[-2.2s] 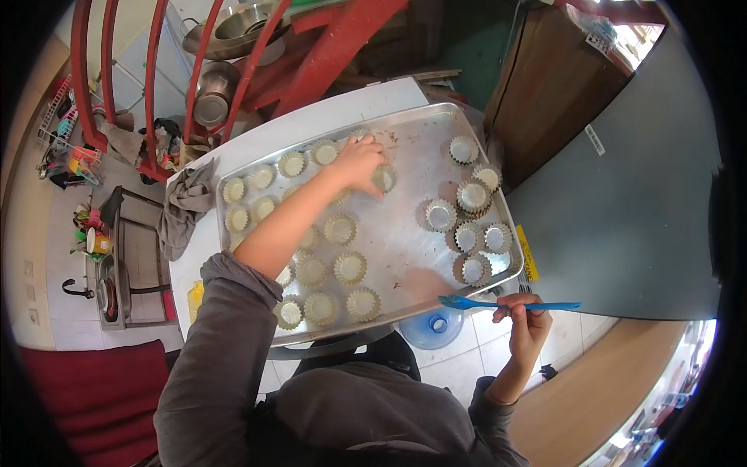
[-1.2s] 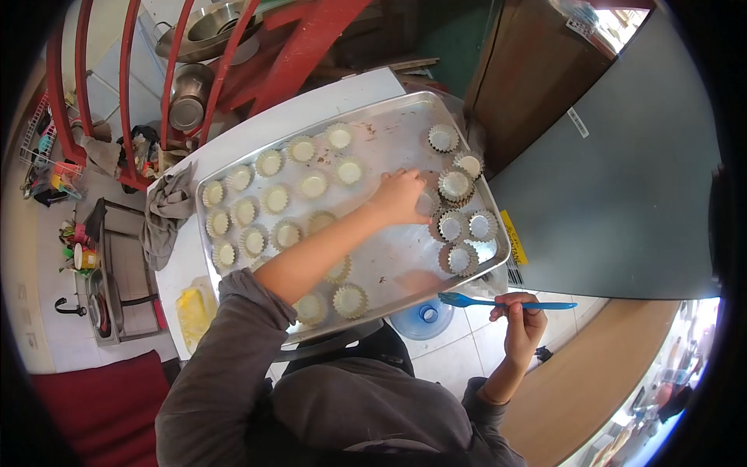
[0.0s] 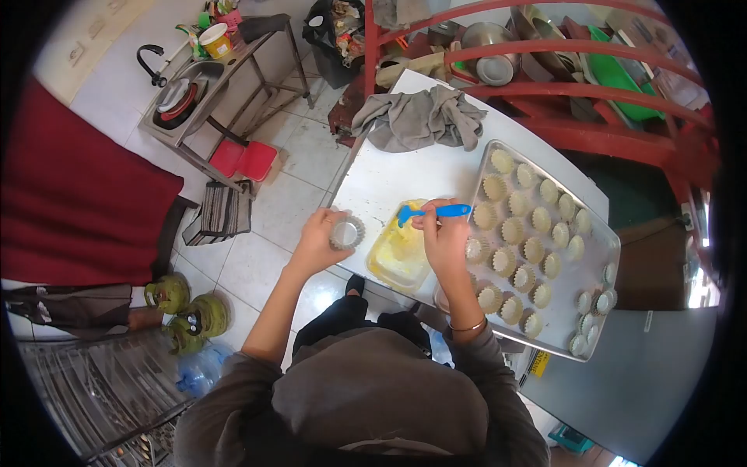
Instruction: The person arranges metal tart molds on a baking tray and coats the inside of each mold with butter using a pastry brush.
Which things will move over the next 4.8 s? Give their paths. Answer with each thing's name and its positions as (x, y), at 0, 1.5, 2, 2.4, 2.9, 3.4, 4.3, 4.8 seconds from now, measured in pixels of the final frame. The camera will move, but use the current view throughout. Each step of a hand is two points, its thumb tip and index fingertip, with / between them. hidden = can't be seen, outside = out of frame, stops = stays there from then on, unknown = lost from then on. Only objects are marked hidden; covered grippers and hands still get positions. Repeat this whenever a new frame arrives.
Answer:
blue pastry brush: (433, 212) (427, 214) (443, 218) (403, 236) (385, 263) (374, 262) (428, 222) (428, 216)
fluted metal tart mold: (345, 232) (345, 232) (349, 226) (354, 229) (358, 227) (357, 217) (350, 226) (352, 226)
clear plastic butter tub: (403, 248) (400, 248) (394, 249) (394, 249) (394, 249) (394, 249) (403, 255) (410, 262)
left hand: (349, 250)/(345, 215) (344, 248)/(343, 217) (349, 249)/(345, 210) (352, 252)/(353, 210) (359, 253)/(357, 207) (361, 241)/(352, 197) (357, 243)/(346, 209) (355, 238)/(347, 209)
right hand: (430, 209)/(427, 209) (418, 206)/(417, 213) (440, 213)/(439, 217) (403, 234)/(399, 236) (376, 266)/(374, 255) (378, 262)/(375, 249) (424, 217)/(426, 219) (425, 205)/(425, 215)

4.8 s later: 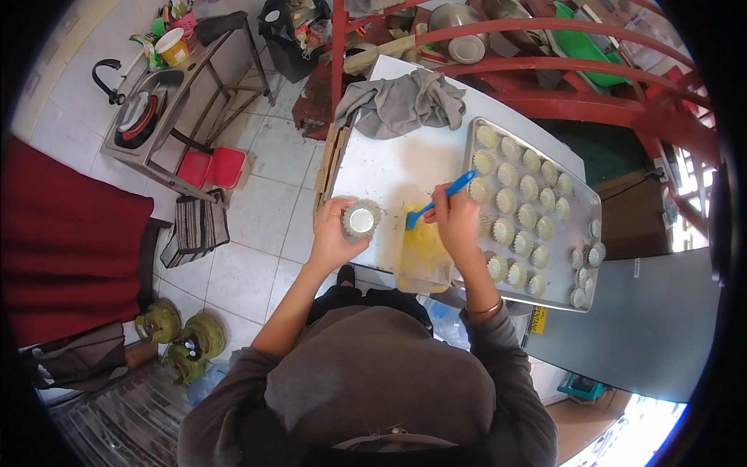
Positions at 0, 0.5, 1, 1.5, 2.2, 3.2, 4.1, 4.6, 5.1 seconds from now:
blue pastry brush: (440, 200) (464, 173) (458, 213) (452, 260) (490, 228) (483, 245) (490, 236) (460, 251) (483, 240)
fluted metal tart mold: (361, 219) (365, 216) (393, 220) (402, 213) (399, 218) (404, 215) (407, 225) (405, 225) (388, 229)
left hand: (363, 231)/(353, 203) (374, 235)/(354, 201) (400, 240)/(390, 196) (405, 235)/(395, 192) (406, 237)/(394, 196) (413, 234)/(399, 192) (417, 246)/(399, 202) (414, 253)/(395, 208) (401, 255)/(379, 209)
right hand: (436, 189)/(435, 199) (468, 152)/(461, 166) (446, 212)/(449, 211) (445, 256)/(448, 249) (496, 225)/(479, 229) (476, 245)/(477, 241) (501, 233)/(485, 227) (474, 249)/(468, 242) (493, 248)/(482, 240)

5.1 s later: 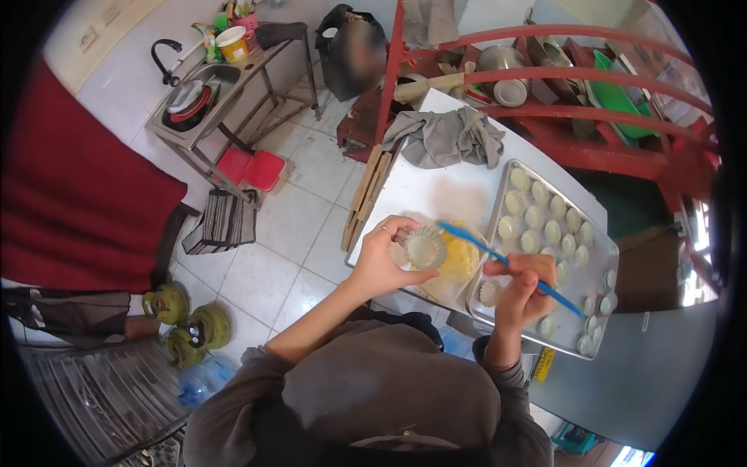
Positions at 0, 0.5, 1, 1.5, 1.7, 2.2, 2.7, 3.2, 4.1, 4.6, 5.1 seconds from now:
blue pastry brush: (509, 264) (537, 298) (574, 306) (609, 312) (621, 312) (621, 315) (613, 325) (610, 337) (602, 325) (602, 326) (608, 334)
fluted metal tart mold: (425, 248) (469, 266) (515, 284) (552, 294) (557, 293) (550, 296) (557, 308) stops
left hand: (432, 273)/(419, 228) (468, 289)/(480, 247) (510, 300)/(533, 273) (546, 308)/(573, 287) (560, 309)/(578, 284) (561, 318)/(567, 283) (565, 332)/(573, 295) (565, 324)/(585, 309) (558, 321)/(577, 299) (560, 324)/(576, 298) (561, 323)/(581, 302)
right hand: (517, 270)/(508, 265) (523, 300)/(528, 294) (564, 306)/(566, 305) (604, 311)/(601, 312) (623, 307)/(612, 309) (627, 311)/(619, 313) (609, 324)/(607, 323) (604, 339)/(606, 335) (597, 324)/(600, 322) (599, 327)/(602, 324) (602, 336)/(605, 331)

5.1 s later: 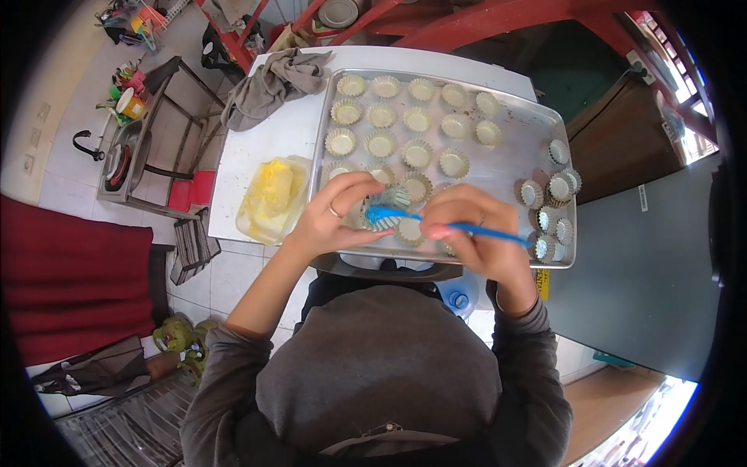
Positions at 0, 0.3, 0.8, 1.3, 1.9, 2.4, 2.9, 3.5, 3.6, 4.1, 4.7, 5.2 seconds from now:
blue pastry brush: (447, 224) (444, 221) (557, 246) (578, 302) (580, 299) (577, 312) (569, 257) (261, 159) (250, 158) (254, 169) (259, 168) (258, 145)
fluted metal tart mold: (386, 208) (389, 207) (445, 167) (482, 169) stops
fluted metal tart mold: (531, 194) (531, 194) (531, 194) (531, 194) (531, 194) (533, 194) (389, 113) (197, 207) (201, 209) (218, 206) stops
clear plastic butter tub: (273, 198) (273, 198) (273, 198) (273, 198) (273, 198) (273, 198) (273, 198) (273, 198) (273, 198) (266, 202) (265, 203) (251, 202)
left hand: (386, 228)/(382, 186) (378, 227)/(378, 187) (451, 195)/(451, 145) (481, 185)/(501, 156) (483, 185)/(506, 153) (528, 210)/(535, 182) (393, 144)/(395, 82) (204, 217)/(186, 201) (208, 217)/(188, 199) (226, 221)/(208, 195) stops
right hand: (432, 232)/(433, 221) (427, 227)/(427, 227) (576, 243)/(562, 243) (592, 304)/(579, 303) (593, 299)/(580, 299) (589, 313)/(577, 313) (595, 259)/(580, 258) (256, 156)/(260, 159) (246, 152)/(248, 157) (249, 163)/(255, 167) (255, 160)/(259, 166) (252, 125)/(266, 142)

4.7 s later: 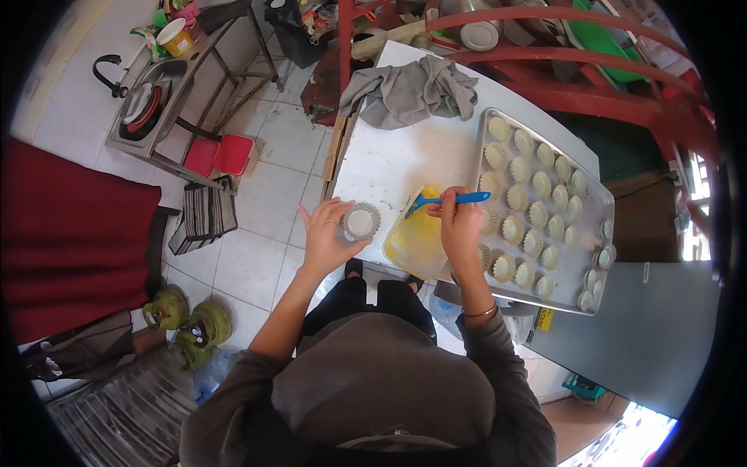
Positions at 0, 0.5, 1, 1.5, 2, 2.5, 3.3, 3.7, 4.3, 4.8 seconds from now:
blue pastry brush: (447, 201) (466, 182) (487, 202) (455, 255) (468, 274) (472, 271) (502, 253) (504, 270) (488, 289) (477, 299)
fluted metal tart mold: (361, 222) (362, 221) (362, 223) (397, 237) (405, 246) (409, 255) (399, 250) (396, 254) (390, 247) (399, 252)
left hand: (367, 241)/(353, 208) (365, 241)/(352, 205) (371, 242)/(355, 207) (400, 261)/(393, 218) (405, 270)/(405, 223) (403, 276)/(418, 232) (407, 284)/(403, 213) (371, 272)/(413, 219) (344, 242)/(407, 221) (353, 231)/(419, 223)
right hand: (446, 192)/(443, 198) (474, 161)/(467, 178) (517, 191)/(497, 199) (432, 255)/(445, 248) (451, 274)/(463, 266) (450, 277)/(457, 266) (538, 239)/(513, 242) (488, 275)/(490, 266) (458, 318)/(474, 285) (457, 314)/(465, 290)

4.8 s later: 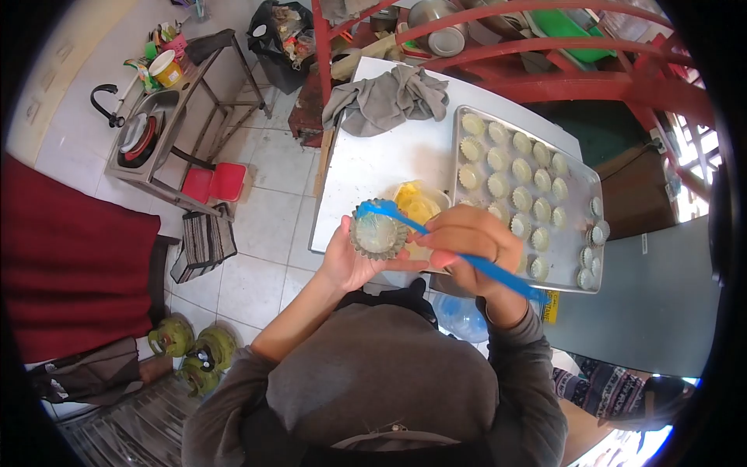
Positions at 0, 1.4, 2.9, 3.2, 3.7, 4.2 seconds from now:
blue pastry brush: (446, 245) (554, 246) (587, 235) (594, 264) (603, 268) (596, 258)
fluted metal tart mold: (379, 230) (471, 218) (496, 230) (531, 237) (537, 236) (546, 234)
left hand: (334, 212)/(395, 204) (457, 251)/(477, 193) (493, 246)/(490, 205) (527, 261)/(529, 213) (536, 242)/(531, 214) (547, 245)/(543, 214)
right hand: (430, 262)/(432, 237) (551, 244)/(543, 246) (601, 232)/(588, 233) (593, 257)/(591, 260) (597, 259)/(597, 259) (589, 253)/(596, 250)

